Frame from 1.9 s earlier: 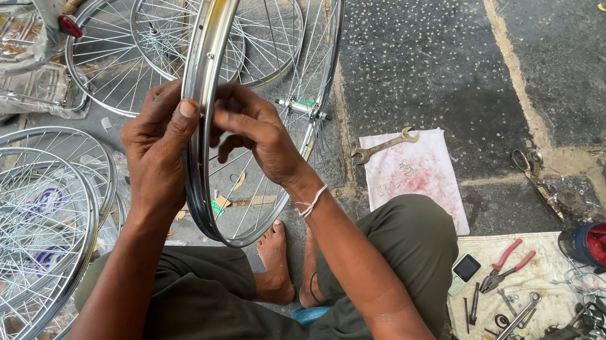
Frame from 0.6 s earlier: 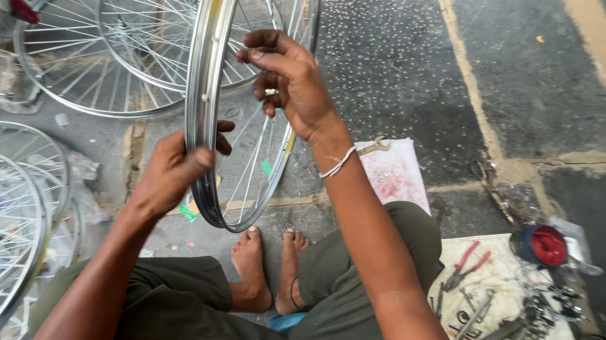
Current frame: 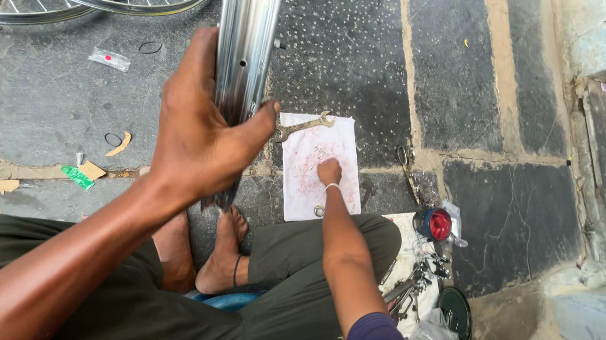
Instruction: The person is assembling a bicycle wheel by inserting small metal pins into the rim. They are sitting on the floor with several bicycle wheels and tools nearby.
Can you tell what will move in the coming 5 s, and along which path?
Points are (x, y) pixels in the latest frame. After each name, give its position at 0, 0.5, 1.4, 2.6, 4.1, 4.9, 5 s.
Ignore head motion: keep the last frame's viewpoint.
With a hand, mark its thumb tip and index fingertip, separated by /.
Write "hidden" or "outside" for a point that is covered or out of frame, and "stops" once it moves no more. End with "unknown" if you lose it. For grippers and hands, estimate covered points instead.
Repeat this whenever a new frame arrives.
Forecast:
partly laced chrome bicycle wheel: (244, 61) (253, 12) (206, 53) (284, 67) (240, 46) (227, 35) (229, 41)
left hand: (274, 98)/(248, 44) (290, 105)/(275, 39) (289, 106)/(277, 61) (201, 62)/(206, 16) (155, 98)/(172, 121) (285, 135)/(245, 65) (288, 136)/(252, 65)
right hand: (322, 162)/(323, 162) (323, 109)/(319, 111) (252, 64)/outside (221, 85)/(206, 41) (284, 50)/(280, 44) (260, 67)/(261, 81) (267, 66)/(267, 81)

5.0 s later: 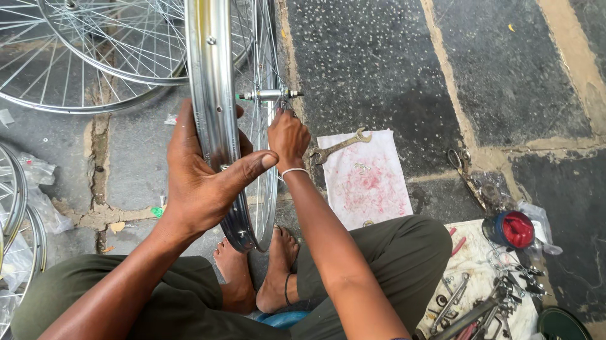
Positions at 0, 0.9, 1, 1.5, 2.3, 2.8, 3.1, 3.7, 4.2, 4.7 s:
partly laced chrome bicycle wheel: (235, 99) (224, 106) (222, 108) (234, 59) (221, 98) (195, 110) (193, 109) (227, 96) (267, 103) (269, 98)
small metal spoke pin: hidden hidden hidden hidden (223, 110) (211, 124) (214, 118) hidden hidden hidden
left hand: (268, 156)/(230, 109) (242, 142)/(211, 71) (244, 144)/(213, 71) (266, 144)/(243, 84) (274, 150)/(253, 106) (262, 148)/(250, 98) (251, 136)/(248, 104) (208, 108)/(217, 79) (209, 107)/(222, 89) (204, 111)/(209, 91)
right hand: (279, 112)/(283, 124) (356, 137)/(355, 138) (364, 159)/(363, 160) (359, 166)/(364, 166) (227, 104)/(206, 74) (227, 120)/(190, 90) (233, 112)/(210, 83) (244, 114)/(227, 97) (233, 118)/(206, 107) (229, 109)/(205, 131)

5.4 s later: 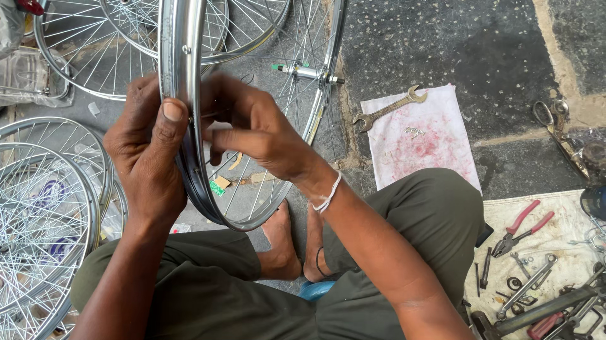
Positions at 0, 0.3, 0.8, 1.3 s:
left hand: (172, 105)/(182, 79) (161, 103)/(185, 81) (255, 170)/(253, 134) (271, 107)/(241, 67)
right hand: (206, 107)/(190, 116) (212, 110)/(192, 113) (292, 49)/(282, 29) (406, 143)/(408, 138)

